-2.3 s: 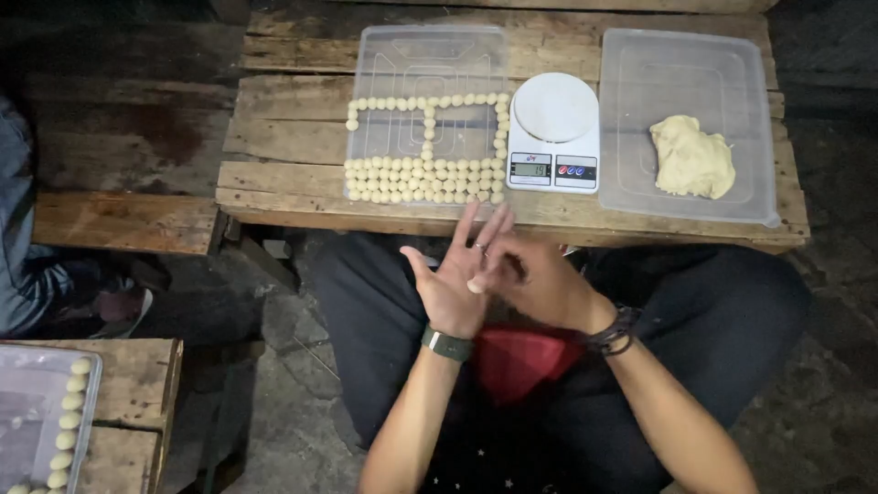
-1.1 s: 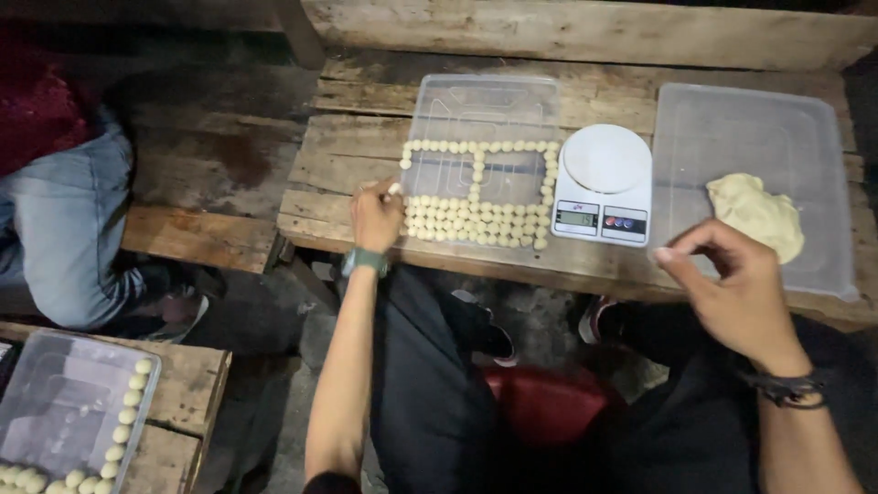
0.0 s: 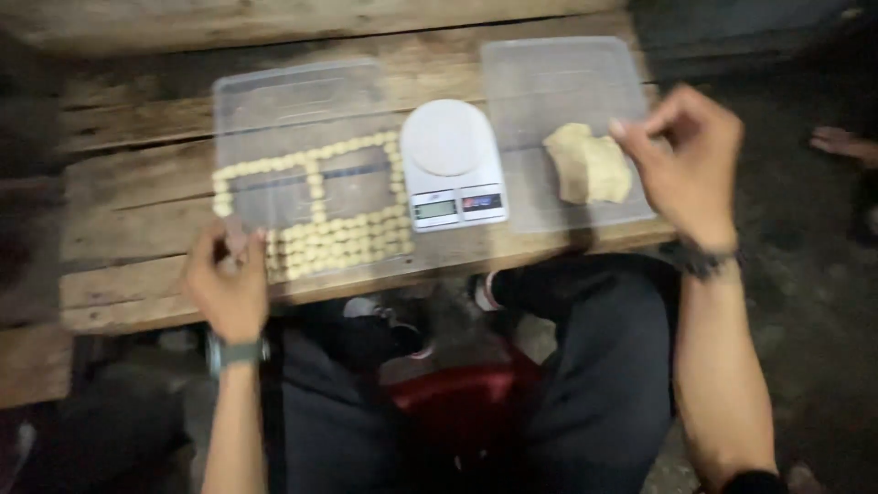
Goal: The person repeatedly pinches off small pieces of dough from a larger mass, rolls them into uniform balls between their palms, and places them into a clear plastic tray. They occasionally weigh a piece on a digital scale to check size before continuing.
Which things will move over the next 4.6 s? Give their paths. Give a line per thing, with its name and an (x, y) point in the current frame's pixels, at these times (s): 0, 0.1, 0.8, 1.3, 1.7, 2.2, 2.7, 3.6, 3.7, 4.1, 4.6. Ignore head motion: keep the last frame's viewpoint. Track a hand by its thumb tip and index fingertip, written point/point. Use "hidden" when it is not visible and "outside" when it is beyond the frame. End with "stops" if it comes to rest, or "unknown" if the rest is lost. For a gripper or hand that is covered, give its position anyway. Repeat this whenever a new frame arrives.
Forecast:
small dough ball: hidden hidden hidden hidden hidden (464, 123) (453, 144) stops
left hand: (255, 235)/(237, 233) (324, 276)/(324, 280) (444, 353)/(442, 347) (445, 349)/(439, 348) (444, 347)/(438, 344) (441, 349)/(435, 338) (433, 345)/(431, 338) (442, 347)/(439, 341) stops
right hand: (613, 118)/(646, 141) (614, 89)/(641, 107) (555, 159)/(558, 143) (582, 142)/(572, 142) (585, 132)/(580, 132) (476, 126)/(455, 127) (489, 96)/(476, 100) (574, 134)/(571, 134) (567, 113)/(567, 121) (560, 140)/(551, 130) (522, 116)/(522, 119)

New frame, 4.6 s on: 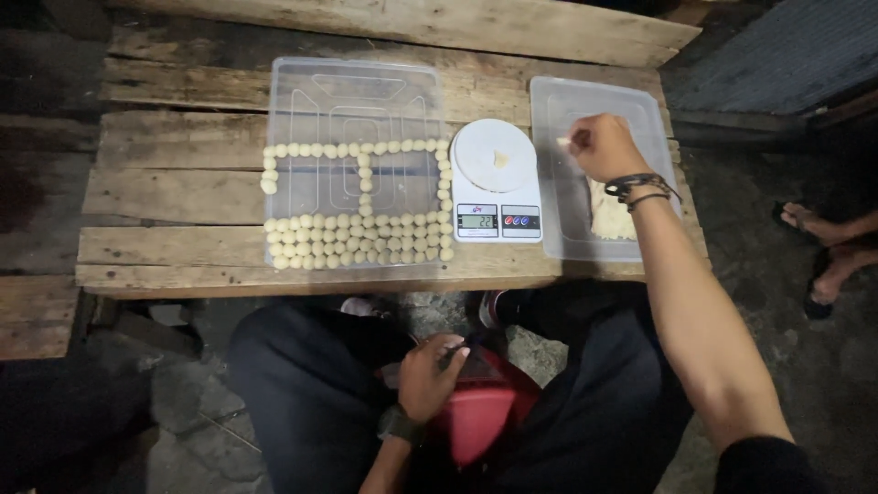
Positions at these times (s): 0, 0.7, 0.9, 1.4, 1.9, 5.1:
small dough ball: (501, 159) (501, 159) (499, 161) (487, 183) (475, 312) hidden
left hand: (464, 350)/(462, 343) (463, 353)/(459, 341) (462, 352)/(457, 342) (447, 325)/(446, 313) (463, 305)/(466, 290) (340, 363)/(422, 302)
right hand: (570, 146)/(569, 148) (514, 162)/(502, 158) (520, 166)/(491, 161) (490, 187)/(490, 170) (498, 312)/(491, 279) (389, 365)/(478, 300)

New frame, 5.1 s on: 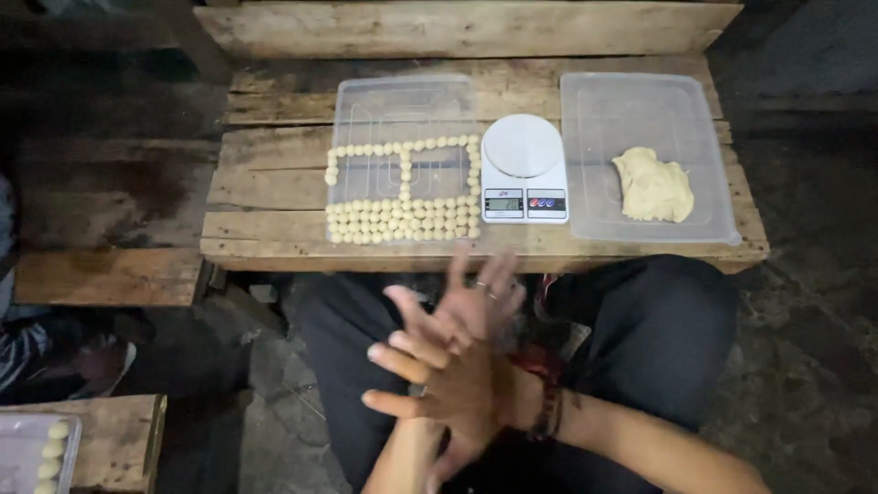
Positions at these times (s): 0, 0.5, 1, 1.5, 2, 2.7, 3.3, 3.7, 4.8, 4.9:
small dough ball: hidden hidden hidden hidden hidden (447, 315) (320, 187) stops
left hand: (365, 303)/(429, 254) (403, 328)/(428, 289) (374, 342)/(439, 279) (382, 306)/(442, 258) (421, 423)/(413, 336) (430, 290)/(438, 282) (319, 185)/(306, 181) (323, 199)/(326, 186) (491, 313)/(491, 303) (515, 330)/(511, 315)
right hand: (396, 297)/(465, 243) (411, 307)/(490, 265) (431, 458)/(389, 360) (439, 451)/(407, 328) (412, 309)/(501, 264) (548, 220)/(532, 227) (583, 207)/(593, 224) (578, 215)/(588, 227) (627, 176)/(656, 146) (623, 178)/(641, 154)

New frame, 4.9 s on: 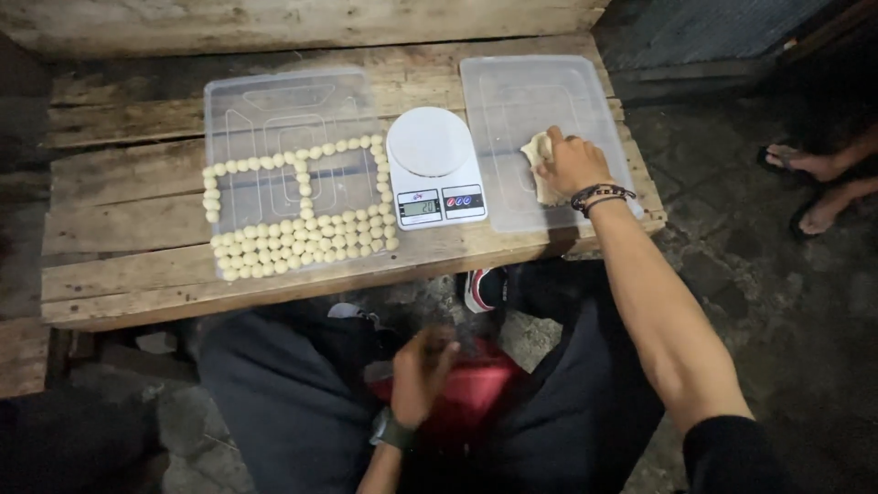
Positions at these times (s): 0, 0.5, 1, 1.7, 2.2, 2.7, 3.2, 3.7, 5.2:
small dough ball: hidden hidden (548, 137) (481, 112) (435, 142) stops
left hand: (454, 346)/(448, 330) (453, 359)/(446, 347) (451, 361)/(445, 348) (452, 359)/(447, 348) (440, 354)/(437, 341) stops
right hand: (538, 169)/(551, 143) (531, 156)/(530, 145) (558, 147)/(542, 146) (483, 120)/(483, 115) (456, 113)/(451, 101) (541, 149)/(545, 150) (486, 112)/(489, 121) (447, 142)/(436, 143) (488, 120)/(492, 129)

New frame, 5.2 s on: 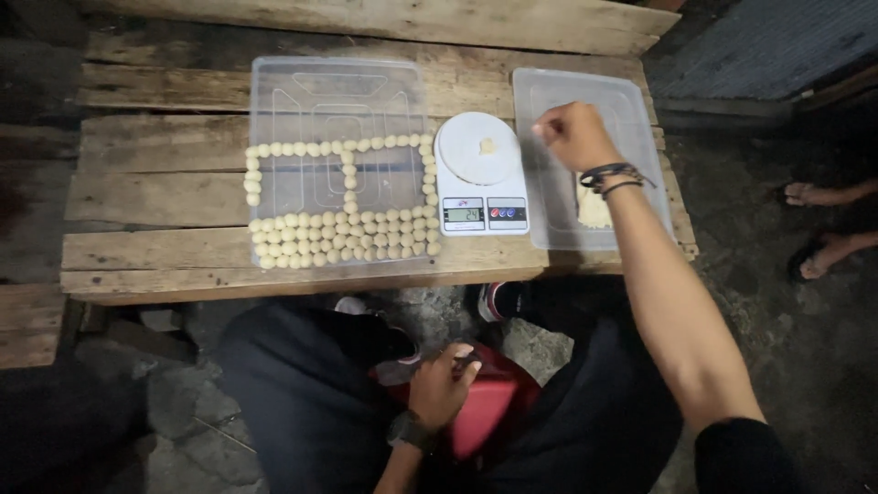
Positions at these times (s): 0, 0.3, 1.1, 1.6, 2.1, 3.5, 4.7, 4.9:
small dough ball: (487, 145) (489, 145) (475, 184) (477, 289) (477, 283) hidden hidden hidden
left hand: (475, 365)/(470, 350) (468, 360)/(463, 346) (464, 332)/(465, 319) (468, 291)/(464, 286) (455, 280)/(448, 269) (436, 305)/(442, 290) (463, 329)/(479, 294) (467, 343)/(457, 306)
right hand: (548, 131)/(552, 140) (518, 146)/(497, 153) (477, 192)/(482, 192) (480, 291)/(479, 281) (488, 298)/(482, 278) (618, 183)/(614, 175) (447, 386)/(443, 287) (473, 404)/(459, 286)

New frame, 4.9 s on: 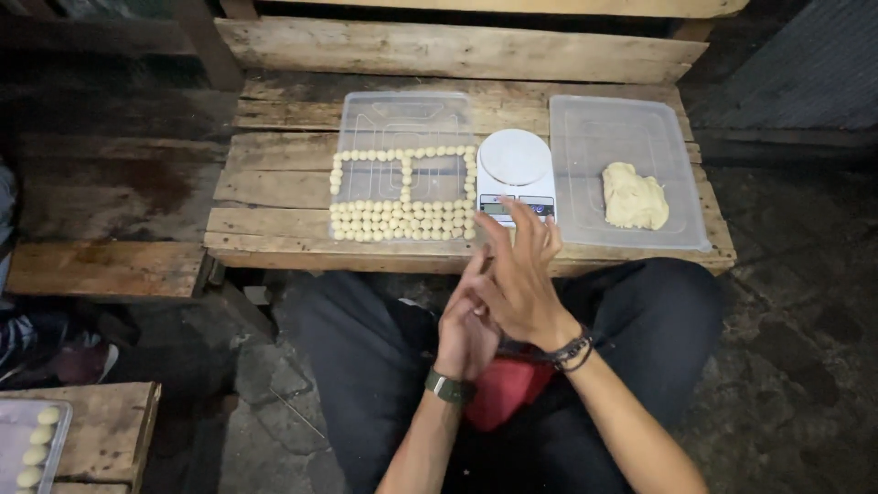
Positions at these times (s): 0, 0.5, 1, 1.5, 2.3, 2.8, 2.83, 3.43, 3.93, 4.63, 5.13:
left hand: (482, 287)/(478, 262) (430, 293)/(487, 260) (407, 310)/(452, 261) (425, 352)/(442, 286) (384, 307)/(457, 257) (397, 370)/(436, 273) (411, 397)/(429, 285) (477, 317)/(476, 284) (337, 219)/(345, 198) (330, 203)/(329, 192) (331, 195)/(328, 199)
right hand: (467, 292)/(468, 221) (433, 354)/(419, 291) (416, 403)/(407, 328) (420, 419)/(406, 328) (440, 437)/(419, 354) (409, 351)/(417, 311) (404, 367)/(410, 320) (447, 312)/(436, 242) (502, 200)/(513, 196) (515, 191)/(516, 178) (528, 181)/(534, 173)

